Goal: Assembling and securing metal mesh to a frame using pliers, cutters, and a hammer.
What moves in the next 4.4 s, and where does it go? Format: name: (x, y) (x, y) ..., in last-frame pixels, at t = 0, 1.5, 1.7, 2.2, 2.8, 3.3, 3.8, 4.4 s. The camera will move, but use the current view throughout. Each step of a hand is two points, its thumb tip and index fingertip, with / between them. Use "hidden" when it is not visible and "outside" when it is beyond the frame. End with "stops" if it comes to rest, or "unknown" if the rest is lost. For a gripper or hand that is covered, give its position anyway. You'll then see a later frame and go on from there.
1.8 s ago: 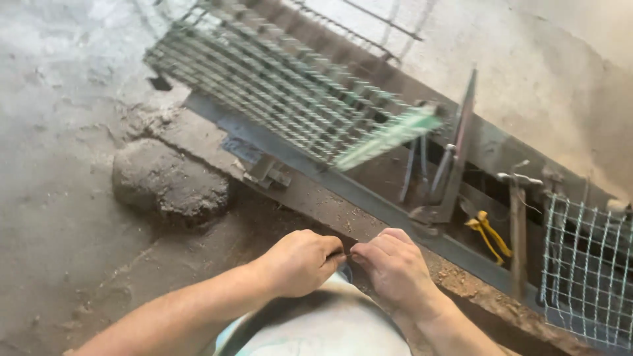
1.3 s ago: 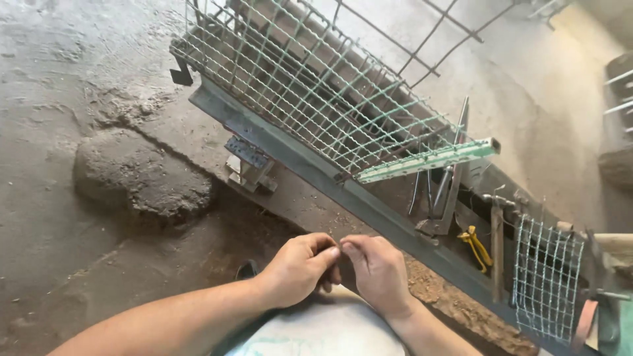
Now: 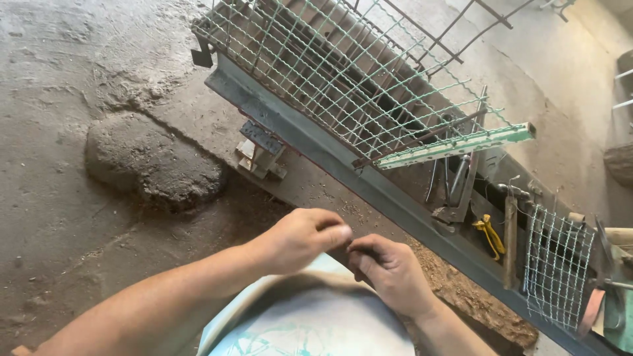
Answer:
short thin tie wire: (349, 243) (323, 282) (327, 277) (339, 263) hidden hidden hidden hidden
left hand: (347, 231)/(344, 244) (335, 297)/(339, 286) (332, 292)/(338, 285) (340, 273)/(340, 278) (358, 214)/(360, 214) (374, 194)/(374, 191) stops
right hand: (351, 258)/(347, 252) (332, 290)/(336, 282) (336, 286)/(337, 280) (344, 267)/(342, 261) (451, 192)/(445, 187) (418, 133)/(413, 130) (403, 143)/(396, 136) (408, 143)/(397, 132)

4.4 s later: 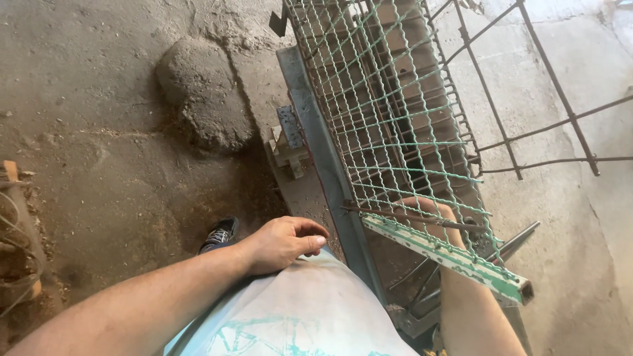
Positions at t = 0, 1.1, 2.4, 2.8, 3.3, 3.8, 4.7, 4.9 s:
short thin tie wire: hidden hidden (375, 214) (383, 212) (387, 216) (385, 214) (380, 215) (379, 213)
left hand: (323, 241)/(328, 235) (337, 233)/(342, 228) (370, 218)/(371, 223) (380, 213)/(381, 225) (386, 214)/(388, 233) (383, 214)/(384, 230) (380, 216)/(373, 227) (378, 218)/(375, 228)
right hand: (398, 217)/(395, 200) (385, 207)/(386, 196) (373, 231)/(380, 205) (386, 229)/(391, 206) (388, 230)/(395, 208) (404, 223)/(394, 205) (388, 247)/(380, 215) (381, 240)/(381, 213)

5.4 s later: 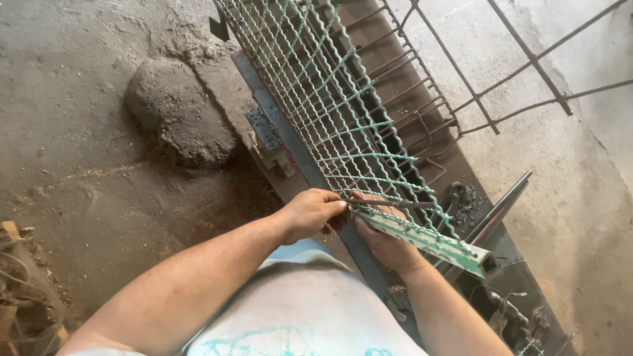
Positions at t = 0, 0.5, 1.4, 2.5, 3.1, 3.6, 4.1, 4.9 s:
long-handled steel pincers: hidden hidden (440, 226) (434, 238) (422, 260) (324, 270) (301, 227) (294, 204)
left hand: (343, 205)/(349, 215) (335, 199)/(343, 210) (238, 220)/(241, 227) (239, 294)/(242, 299) (234, 228)/(237, 231) (278, 232)/(285, 235) (304, 241)/(301, 242) (309, 221)/(302, 225)
right hand: (355, 219)/(355, 197) (350, 218)/(356, 192) (324, 279)/(345, 257) (416, 251)/(429, 251) (398, 264)/(401, 268) (287, 294)/(288, 294) (265, 273)/(274, 261) (257, 267)/(268, 254)

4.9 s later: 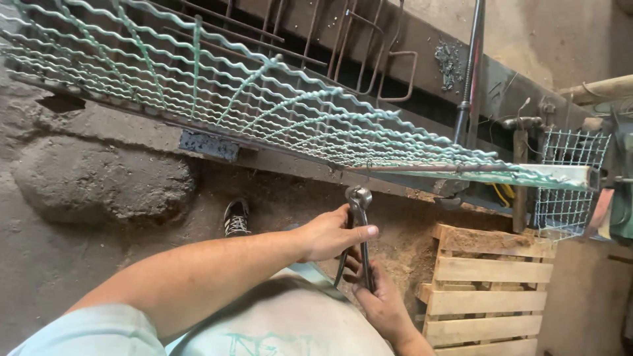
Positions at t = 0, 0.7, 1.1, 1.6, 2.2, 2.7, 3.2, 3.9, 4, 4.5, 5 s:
long-handled steel pincers: (358, 232) (355, 227) (355, 224) (359, 226) (363, 229) (364, 227) (377, 233) (384, 230) (385, 230) (382, 247) (380, 242)
left hand: (377, 229)/(361, 224) (378, 214)/(363, 214) (379, 210)/(361, 222) (379, 213)/(364, 222) (383, 217)/(391, 217) (393, 206)/(377, 214) (396, 199)/(387, 210) (398, 195)/(396, 216) (399, 196)/(397, 215) (401, 203)/(390, 211) (401, 205)/(387, 211)
right hand: (354, 283)/(350, 264) (356, 280)/(352, 247) (356, 275)/(355, 263) (356, 269)/(360, 269) (357, 261)/(357, 266) (348, 281)/(355, 263) (361, 286)/(364, 279) (369, 290)/(400, 246) (375, 293)/(400, 245) (368, 311)/(371, 298) (364, 285)/(365, 286)

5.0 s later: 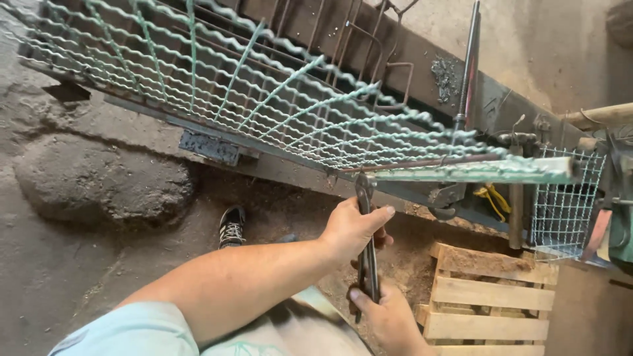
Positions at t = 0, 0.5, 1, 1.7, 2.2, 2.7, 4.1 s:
long-handled steel pincers: (367, 242) (361, 236) (354, 229) (350, 220) (342, 222) (340, 219) (338, 219)
left hand: (390, 208)/(376, 214) (390, 224)/(380, 239) (382, 227)/(371, 229) (374, 226)/(370, 227) (425, 202)/(449, 171) (435, 187)/(435, 180) (435, 174)/(437, 177)
right hand: (352, 291)/(354, 293) (352, 294)/(339, 282) (326, 272)/(325, 278) (324, 252)/(323, 264) (323, 253)/(324, 256) (327, 252)/(327, 255) (329, 254)/(327, 237)

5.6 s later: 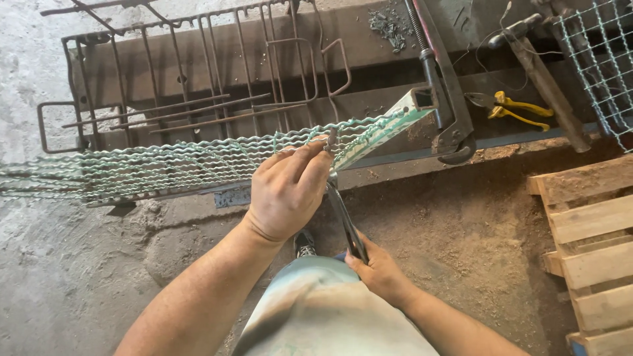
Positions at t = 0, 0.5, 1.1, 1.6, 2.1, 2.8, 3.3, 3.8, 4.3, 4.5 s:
long-handled steel pincers: (345, 220) (343, 214) (339, 214) (343, 212) (357, 215) (356, 224) (358, 229) (354, 229) (348, 237) (344, 241)
left hand: (325, 154)/(328, 158) (328, 152)/(331, 152) (334, 143)/(337, 149) (331, 151)/(334, 152) (329, 150)/(332, 148) (308, 159)/(317, 165) (311, 179)/(320, 166) (335, 226)/(341, 207) (331, 225)/(341, 215) (331, 224)/(336, 218)
right hand: (347, 255)/(343, 236) (345, 241)/(344, 246) (340, 233)/(342, 237) (344, 229)/(344, 234) (361, 250)/(361, 260) (356, 271)/(355, 252) (361, 276)/(353, 259) (352, 280)/(358, 235) (359, 299)/(354, 248) (358, 302)/(347, 265)

